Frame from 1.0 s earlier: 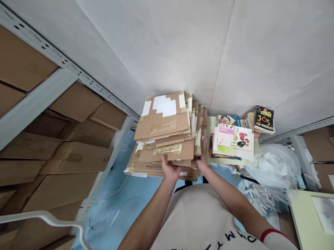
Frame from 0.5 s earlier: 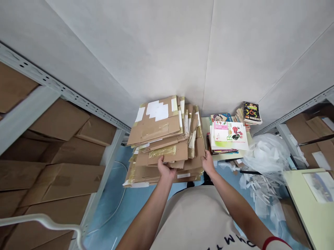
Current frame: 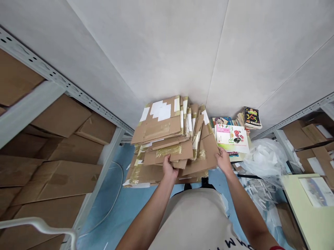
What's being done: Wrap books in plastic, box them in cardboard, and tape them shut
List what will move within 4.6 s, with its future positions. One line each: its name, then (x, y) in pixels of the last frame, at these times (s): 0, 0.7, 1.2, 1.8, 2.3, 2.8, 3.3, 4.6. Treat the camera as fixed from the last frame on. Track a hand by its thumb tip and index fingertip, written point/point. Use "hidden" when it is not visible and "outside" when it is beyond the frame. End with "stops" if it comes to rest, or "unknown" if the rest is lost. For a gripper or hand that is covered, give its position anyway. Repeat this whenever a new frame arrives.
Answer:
flattened cardboard box with white labels: (207, 148) (210, 147) (214, 145) (215, 141) (233, 131) (272, 106) hidden outside
stack of flattened cardboard boxes: (163, 130) (155, 132) (160, 133) (163, 133) (165, 133) (165, 133) (165, 133) hidden
left hand: (169, 155)/(171, 152) (155, 131)/(148, 126) (182, 141)/(174, 130) (180, 142)/(170, 127) (186, 145)/(176, 130) (188, 144)/(176, 130) (186, 142)/(175, 130) (327, 181)/(310, 170)
right hand: (215, 154)/(213, 147) (222, 157)/(220, 152) (222, 154)/(222, 150) (227, 147)/(226, 141) (255, 141)/(256, 134) outside unknown

